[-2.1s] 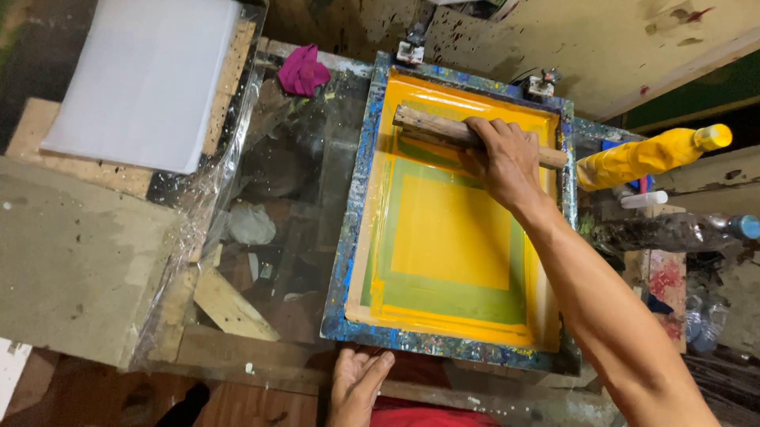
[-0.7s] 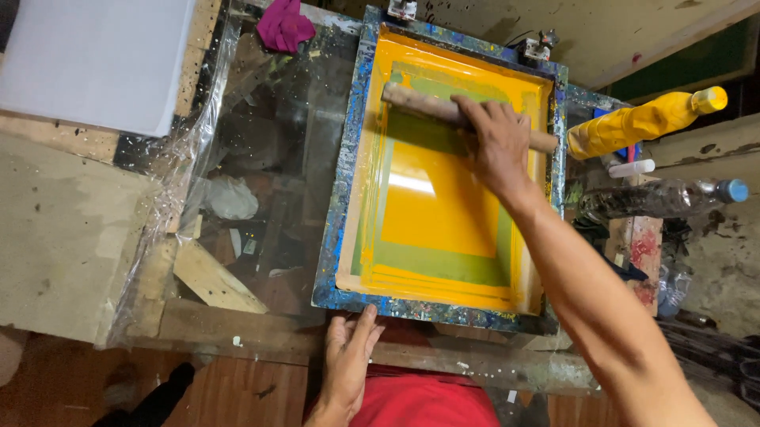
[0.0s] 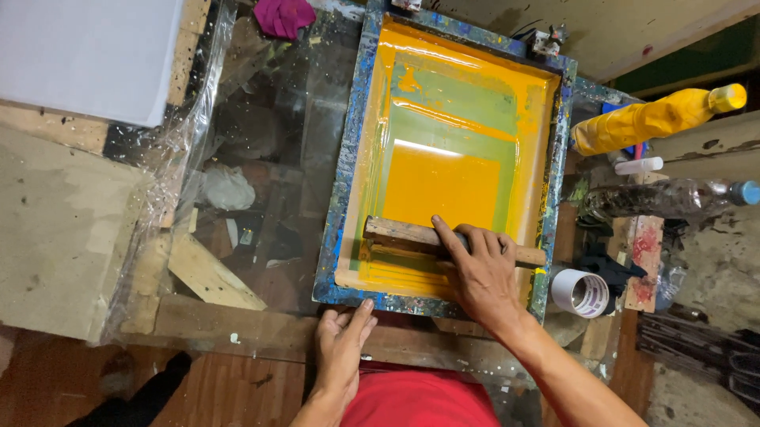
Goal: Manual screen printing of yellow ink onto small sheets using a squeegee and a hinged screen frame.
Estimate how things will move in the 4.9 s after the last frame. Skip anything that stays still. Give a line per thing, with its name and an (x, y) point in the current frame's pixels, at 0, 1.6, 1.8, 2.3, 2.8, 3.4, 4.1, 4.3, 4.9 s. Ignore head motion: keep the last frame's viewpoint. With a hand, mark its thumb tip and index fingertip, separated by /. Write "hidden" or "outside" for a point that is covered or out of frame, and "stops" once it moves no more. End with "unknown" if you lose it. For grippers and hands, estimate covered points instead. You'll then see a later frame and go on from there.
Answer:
wooden squeegee: (455, 243) (604, 235) (711, 84) outside outside (671, 189) (532, 120) (510, 61) (484, 98)
blue hinged screen frame with yellow ink: (449, 166) (509, 140) (545, 119) (578, 87) (592, 99) (573, 149) (458, 173) (457, 177) (456, 169)
clear sheet with yellow square: hidden hidden (444, 231) (452, 209) (448, 210) (268, 240) (130, 352) hidden hidden
left hand: (366, 303)/(357, 314) (428, 340)/(400, 281) (390, 287)/(360, 256) (386, 277)/(384, 274) (368, 277)/(365, 272) (210, 329)/(151, 305) (388, 326)/(368, 324) (382, 320)/(361, 318) (382, 322)/(357, 327)
right hand: (451, 267)/(438, 221) (649, 250)/(678, 222) outside outside outside (708, 227)/(750, 193) (528, 129)/(534, 112) (500, 72)/(503, 50) (476, 112)/(477, 91)

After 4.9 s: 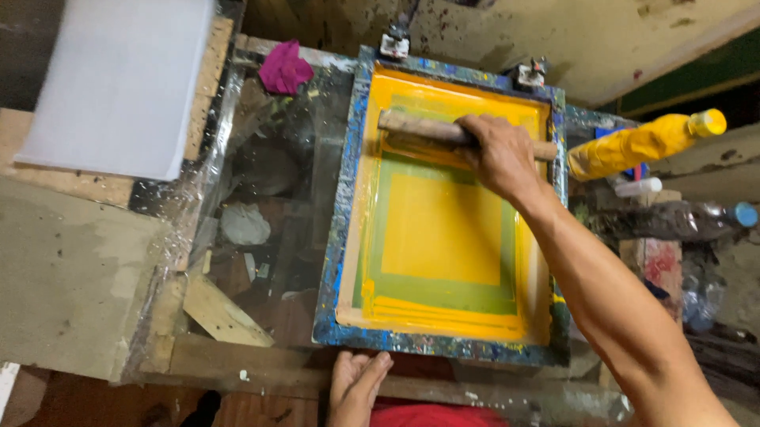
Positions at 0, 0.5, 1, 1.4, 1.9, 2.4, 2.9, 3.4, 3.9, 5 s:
wooden squeegee: (467, 136) (466, 311) (461, 256) (464, 159) (446, 281) (447, 250) (455, 140) (534, 299) hidden outside
blue hinged screen frame with yellow ink: (449, 202) (446, 205) (444, 202) (444, 204) (441, 201) (442, 197) (445, 198) (470, 196) hidden (533, 168)
clear sheet with yellow square: hidden hidden hidden hidden hidden hidden hidden hidden (439, 240) (370, 261)
left hand: (382, 355)/(358, 361) (381, 357)/(355, 367) (381, 356)/(359, 364) (365, 342)/(362, 360) (364, 337)/(363, 347) (365, 339)/(365, 341) (366, 339)/(364, 342) (403, 386)/(385, 342) (385, 322)/(365, 305) (283, 332)/(262, 317)
right hand: (461, 150)/(460, 130) (471, 331)/(454, 293) (465, 261)/(456, 242) (455, 170)/(454, 150) (450, 300)/(430, 256) (444, 270)/(431, 230) (447, 163)/(440, 118) (567, 311)/(573, 277) unknown

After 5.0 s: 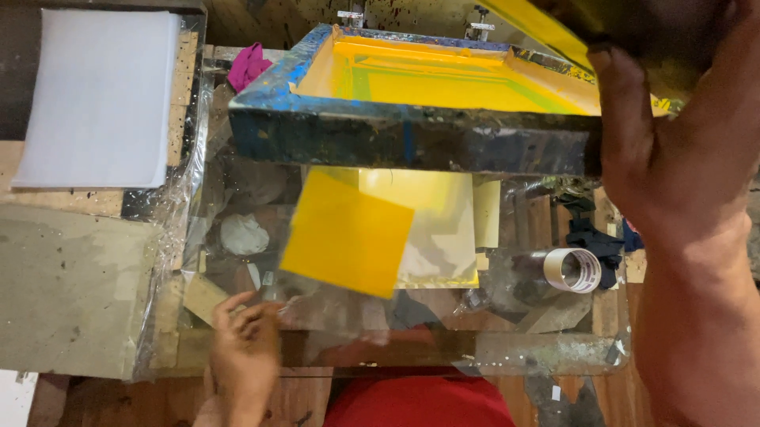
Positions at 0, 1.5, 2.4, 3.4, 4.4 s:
wooden squeegee: (629, 36) (424, 105) (440, 288) (429, 249) (417, 126)
blue hinged screen frame with yellow ink: (439, 95) (421, 180) (413, 175) stops
left hand: (273, 307)/(252, 297) (366, 330)/(344, 343) (360, 324)/(347, 333) (352, 312)/(350, 321) (352, 313)/(349, 307)
right hand: (617, 45)/outside (412, 121)/(409, 98) (440, 293)/(420, 267) (437, 264)/(408, 227) (415, 149)/(398, 107)

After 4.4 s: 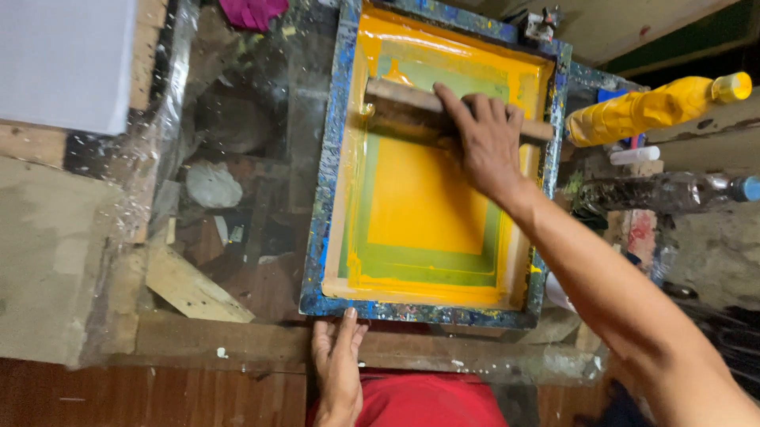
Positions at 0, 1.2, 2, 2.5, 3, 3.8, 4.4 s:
wooden squeegee: (458, 114) outside outside (722, 54) (622, 221) (482, 78) (468, 268)
blue hinged screen frame with yellow ink: (439, 164) (566, 97) (583, 105) (536, 109) (510, 170) (446, 174) (446, 172)
clear sheet with yellow square: hidden (427, 197) (430, 196) (253, 227) (158, 235) stops
left hand: (349, 312)/(344, 303) (379, 284)/(358, 264) (375, 286)/(365, 274) (113, 312)/(104, 297) (126, 331)/(62, 320) (379, 335)/(351, 337) (378, 337)/(346, 346)
right hand: (447, 140)/(441, 87) outside outside outside/(714, 111) (684, 244)/(693, 255) (464, 96)/(468, 60) (464, 274)/(446, 242)

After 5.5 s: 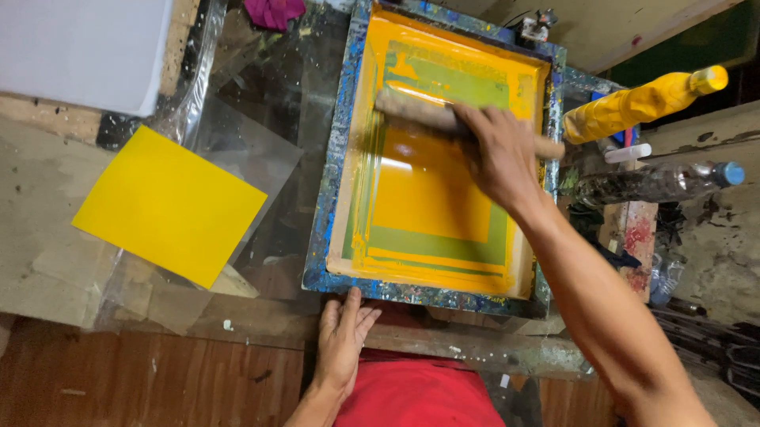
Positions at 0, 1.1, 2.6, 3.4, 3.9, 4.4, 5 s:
wooden squeegee: (469, 125) (449, 177) outside hidden hidden (582, 105) (498, 136)
blue hinged screen frame with yellow ink: (442, 160) (441, 153) (534, 65) hidden hidden (487, 125) (449, 159)
clear sheet with yellow square: hidden hidden (431, 191) (442, 187) (298, 178) (198, 198) (195, 205)
left hand: (353, 295)/(352, 313) (354, 293)/(356, 289) (385, 261)/(361, 238) (402, 254)/(396, 249) (181, 245)/(178, 239) (126, 282)/(60, 268) (365, 314)/(341, 310)
right hand: (459, 138)/(450, 108) (442, 201)/(432, 152) outside unknown

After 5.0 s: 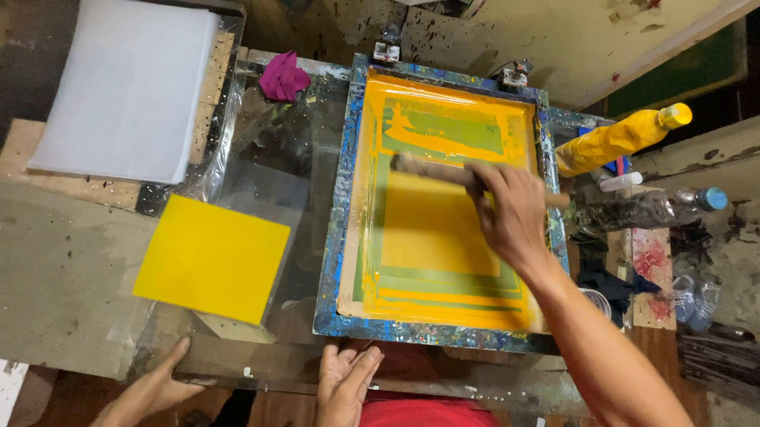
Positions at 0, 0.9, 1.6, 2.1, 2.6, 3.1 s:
wooden squeegee: (479, 181) (457, 296) (454, 216) (449, 236) (446, 270) (446, 210)
left hand: (373, 355)/(350, 352) (370, 347)/(349, 353) (371, 348)/(349, 354) (365, 337)/(353, 341) (364, 333)/(356, 333) (365, 334)/(353, 320)
right hand: (473, 188)/(469, 167) (465, 305)/(439, 272) (458, 225)/(438, 196) (448, 245)/(431, 216) (450, 291)/(426, 251) (450, 232)/(429, 190)

